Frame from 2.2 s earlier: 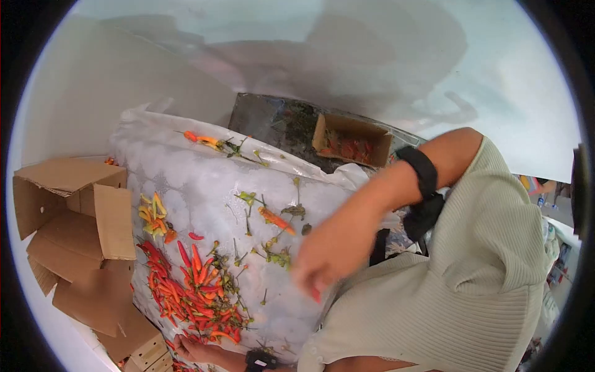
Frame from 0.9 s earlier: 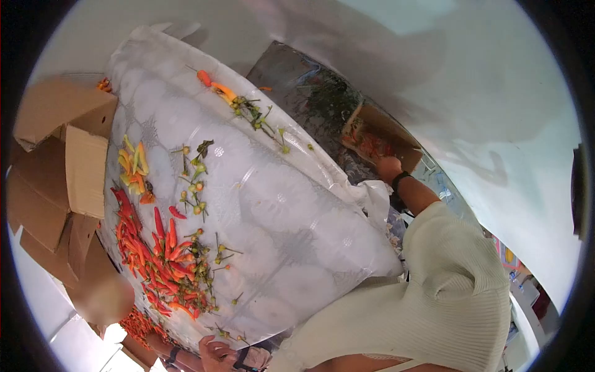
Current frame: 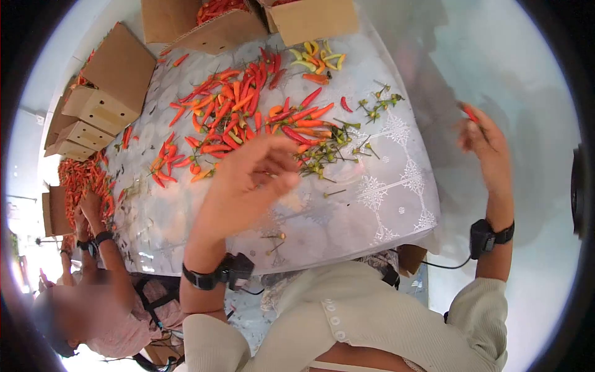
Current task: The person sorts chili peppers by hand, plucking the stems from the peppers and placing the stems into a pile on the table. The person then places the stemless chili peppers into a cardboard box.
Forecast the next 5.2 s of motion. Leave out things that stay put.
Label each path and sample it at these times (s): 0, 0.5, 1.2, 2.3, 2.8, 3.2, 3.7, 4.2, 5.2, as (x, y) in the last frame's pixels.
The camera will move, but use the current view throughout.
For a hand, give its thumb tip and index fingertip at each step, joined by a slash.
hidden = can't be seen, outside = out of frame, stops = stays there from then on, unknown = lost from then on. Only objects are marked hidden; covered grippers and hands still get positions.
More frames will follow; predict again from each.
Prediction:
small red chili pepper: (470, 113) (246, 153) (253, 162) (247, 153) (231, 165) (231, 165) (231, 165) (231, 164) (235, 175)
handful of orange and yellow chili peppers: hidden hidden hidden hidden hidden hidden (266, 175) (321, 113) (306, 111)
left hand: (293, 178)/(291, 151) (237, 156)/(242, 147) (261, 169)/(254, 162) (244, 158)/(252, 151) (249, 162)/(250, 147) (262, 162)/(258, 162) (262, 174)/(256, 177) (249, 165)/(248, 147) (260, 163)/(258, 158)
right hand: (471, 122)/(460, 107) (256, 161)/(253, 144) (268, 165)/(261, 153) (306, 96)/(308, 88) (295, 126)/(293, 112) (269, 168)/(264, 152) (275, 182)/(267, 166) (313, 125)/(318, 115) (308, 98)/(300, 103)

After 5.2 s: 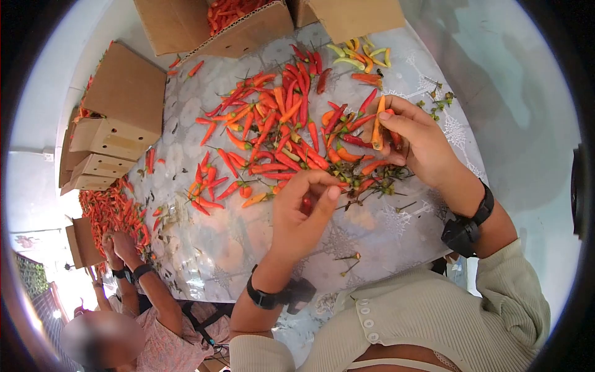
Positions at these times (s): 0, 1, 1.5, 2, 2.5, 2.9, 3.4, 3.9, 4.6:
small red chili pepper: (306, 205) hidden hidden hidden (280, 162) (315, 187) (318, 189) (329, 203) hidden
handful of orange and yellow chili peppers: (381, 127) (390, 120) (380, 138) (382, 149) (389, 143) (374, 166) (370, 174) (395, 165) (413, 132)
left hand: (335, 190)/(329, 182) (331, 153)/(325, 148) (338, 165)/(332, 163) (293, 149)/(294, 133) (298, 149)/(291, 142) (348, 172)/(345, 165) (349, 181)/(342, 180) (367, 224)/(358, 208) (294, 157)/(272, 153)
right hand: (383, 112)/(372, 117) (372, 123)/(371, 130) (374, 113)/(374, 130) (374, 121)/(370, 140) (383, 113)/(372, 123) (356, 176)/(359, 167) (352, 195)/(362, 179) (380, 132)/(377, 147) (406, 99)/(397, 111)

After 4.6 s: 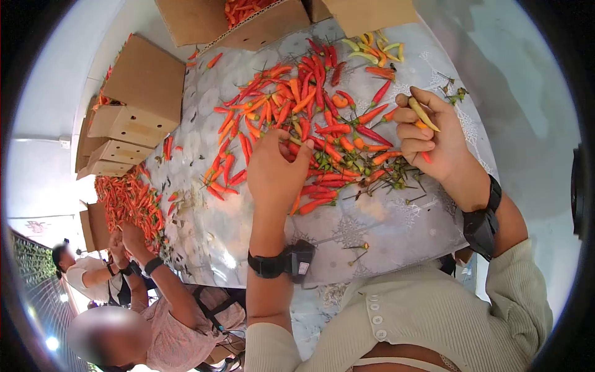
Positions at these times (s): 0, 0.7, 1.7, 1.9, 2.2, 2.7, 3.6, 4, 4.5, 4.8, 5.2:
small red chili pepper: hidden hidden (316, 169) (315, 170) (318, 172) (330, 176) (353, 185) hidden hidden hidden hidden
handful of orange and yellow chili peppers: (422, 123) (412, 128) (393, 146) (402, 126) (417, 106) (474, 102) hidden hidden hidden hidden hidden
pale green chili pepper: (296, 140) (310, 129) (361, 151) (368, 134) (385, 99) hidden hidden hidden hidden hidden hidden
handful of orange and red chili peppers: hidden hidden hidden hidden hidden hidden hidden hidden (378, 159) (377, 142) (370, 151)
left hand: (307, 145)/(287, 141) (311, 139)/(314, 135) (355, 160)/(351, 152) (353, 161)/(347, 154) (355, 162)/(352, 158) (353, 165)/(350, 162) (300, 141)/(361, 135) (313, 158)/(313, 120) (299, 142)/(306, 132) (337, 149)/(333, 137) (350, 159)/(347, 154)
right hand: (416, 90)/(406, 102) (405, 92)/(389, 106) (374, 140)/(365, 144) (383, 121)/(377, 121) (400, 91)/(389, 89) (471, 62)/(466, 68) (512, 192)/(514, 188) (452, 136)/(448, 119) (387, 163)/(385, 152) (371, 150)/(370, 132) (364, 161)/(363, 147)

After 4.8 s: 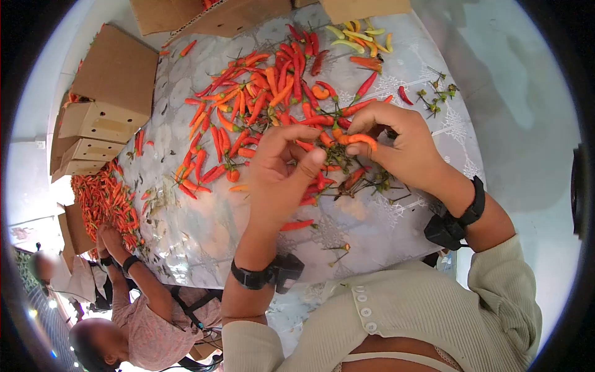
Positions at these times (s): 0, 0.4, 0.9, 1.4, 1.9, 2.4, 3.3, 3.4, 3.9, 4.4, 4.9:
handful of orange and red chili peppers: (362, 140) (354, 150) (362, 162) (370, 129) (344, 148) (349, 171) (349, 170) (352, 167) (378, 110) (354, 149) (353, 164)
left hand: (317, 148)/(313, 134) (331, 158)/(328, 153) (339, 179)/(332, 177) (348, 196)/(351, 191) (325, 157)/(323, 149) (321, 153)/(314, 158) (326, 163)/(328, 164) (326, 163)/(329, 163) (324, 167)/(322, 162) (334, 158)/(321, 149) (337, 169)/(327, 169)
right hand: (355, 149)/(354, 129) (347, 163)/(346, 147) (348, 183)/(348, 172) (355, 136)/(356, 123) (353, 156)/(355, 144) (346, 178)/(347, 161) (341, 186)/(342, 168) (343, 180)/(345, 163) (380, 115)/(379, 104) (346, 161)/(345, 142) (343, 184)/(344, 164)

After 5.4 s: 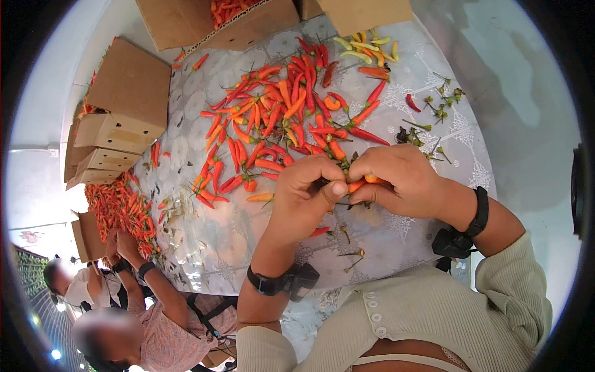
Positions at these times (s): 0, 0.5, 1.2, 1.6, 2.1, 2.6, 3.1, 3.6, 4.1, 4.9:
handful of orange and red chili peppers: (363, 182) (357, 191) (369, 133) (369, 129) (363, 165) (370, 183) (369, 197) (382, 172) (388, 154) (401, 136)
left hand: (348, 186)/(342, 187) (345, 193)/(338, 198) (364, 190)/(350, 193) (355, 174)/(347, 174) (352, 168)/(342, 159) (350, 172)/(343, 171) (345, 182)/(343, 182) (312, 181)/(320, 191) (317, 155)/(312, 160) (333, 176)/(327, 168)
right hand: (357, 203)/(357, 180) (360, 201)/(357, 184) (365, 140)/(365, 125) (373, 135)/(369, 124) (359, 171)/(360, 156) (356, 188)/(363, 173) (356, 205)/(367, 191) (360, 179)/(376, 169) (369, 131)/(379, 154) (365, 139)/(370, 138)

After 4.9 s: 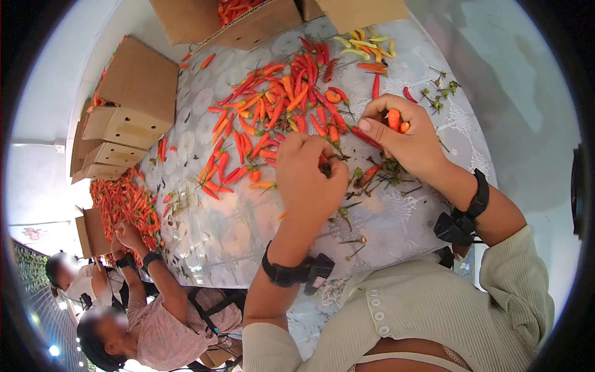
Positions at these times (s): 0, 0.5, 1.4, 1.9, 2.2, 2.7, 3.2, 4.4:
handful of orange and red chili peppers: (396, 121) (394, 128) (371, 155) (365, 168) (382, 136) (386, 125) (374, 143) (387, 124)
left hand: (334, 162)/(327, 155) (334, 151)/(322, 146) (345, 162)/(342, 153) (340, 167)/(339, 163) (296, 141)/(308, 139) (346, 151)/(338, 140) (349, 151)/(344, 147) (342, 155)/(341, 146)
right hand: (362, 124)/(368, 124) (363, 132)/(362, 122) (356, 173)/(362, 152) (356, 183)/(363, 168) (362, 147)/(373, 137) (361, 137)/(375, 130) (360, 166)/(360, 142) (360, 133)/(369, 124)

